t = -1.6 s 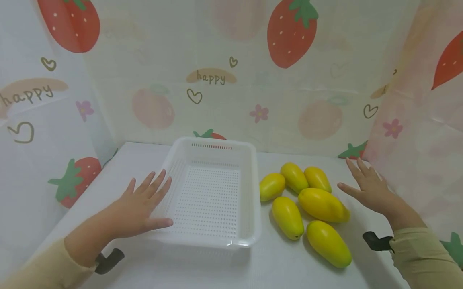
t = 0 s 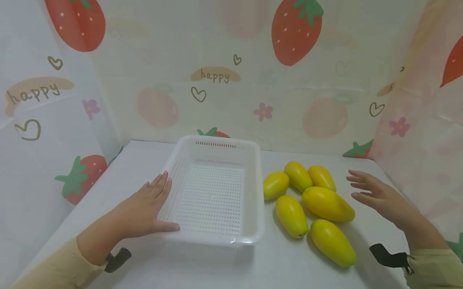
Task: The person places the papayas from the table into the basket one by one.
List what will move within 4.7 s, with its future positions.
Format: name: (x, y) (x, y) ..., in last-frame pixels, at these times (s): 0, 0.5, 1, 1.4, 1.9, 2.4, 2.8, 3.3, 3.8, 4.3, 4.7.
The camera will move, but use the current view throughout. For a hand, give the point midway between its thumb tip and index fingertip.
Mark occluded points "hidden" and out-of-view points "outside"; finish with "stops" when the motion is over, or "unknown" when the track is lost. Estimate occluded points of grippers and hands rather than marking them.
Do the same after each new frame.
yellow-green papaya: (333, 242) (333, 242) (333, 242) (332, 243) (329, 240) (329, 241) (329, 242) (328, 240) (327, 239) (332, 232) (331, 209)
right hand: (338, 180) (330, 202) (326, 220) (320, 226) (321, 231) (322, 233) (322, 231) (326, 226) (326, 223) (332, 218) (333, 199)

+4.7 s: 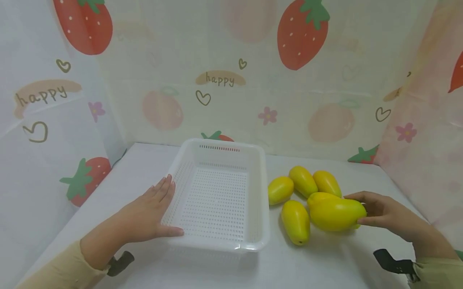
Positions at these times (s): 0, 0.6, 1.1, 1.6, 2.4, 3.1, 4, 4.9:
yellow-green papaya: (337, 214) (331, 186) (313, 166) (296, 152) (252, 147) (220, 153) (237, 220) (237, 220)
right hand: (339, 205) (333, 181) (317, 163) (299, 151) (258, 145) (227, 150) (224, 152) (230, 152)

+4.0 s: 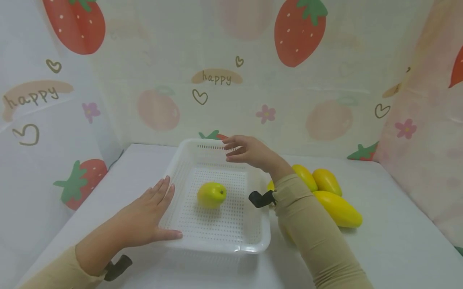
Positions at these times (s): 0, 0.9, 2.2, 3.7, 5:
right hand: (222, 152) (228, 153) (293, 150) (343, 183) (338, 204)

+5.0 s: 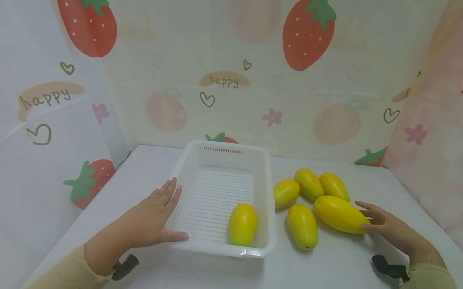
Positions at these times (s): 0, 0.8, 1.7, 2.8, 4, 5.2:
large long yellow papaya: (341, 214) (341, 214) (339, 212) (337, 215) (342, 210) (331, 176)
right hand: (345, 209) (341, 212) (340, 210) (334, 208) (340, 204) (330, 173)

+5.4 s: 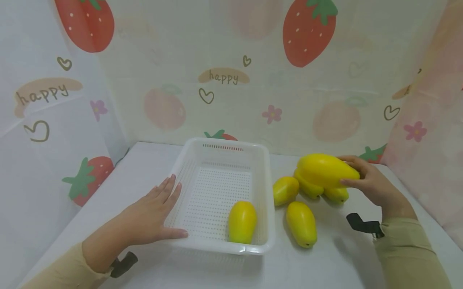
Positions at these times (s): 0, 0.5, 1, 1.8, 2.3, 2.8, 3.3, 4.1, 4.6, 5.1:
large long yellow papaya: (328, 171) (290, 205) stops
yellow-green papaya: (302, 224) (302, 224) (302, 224) (302, 224) (302, 224) (302, 224) (361, 259) (356, 265) (347, 265) (333, 250)
right hand: (327, 168) (316, 165) (318, 168) (318, 176) (332, 186) (340, 207) (342, 227) (339, 237) (330, 242) (324, 231)

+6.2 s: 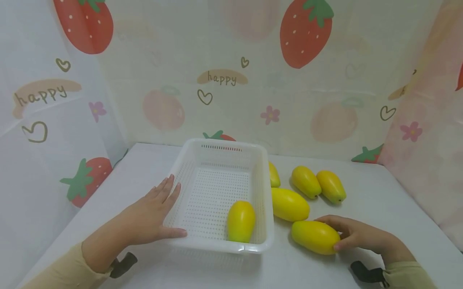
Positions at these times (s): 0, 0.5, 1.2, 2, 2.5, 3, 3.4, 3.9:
yellow-green papaya: (315, 238) (323, 231) (319, 231) (334, 223) (335, 211) (331, 197) (326, 186) (312, 168)
right hand: (313, 226) (317, 222) (317, 220) (331, 213) (333, 204) (330, 192) (323, 182) (311, 166)

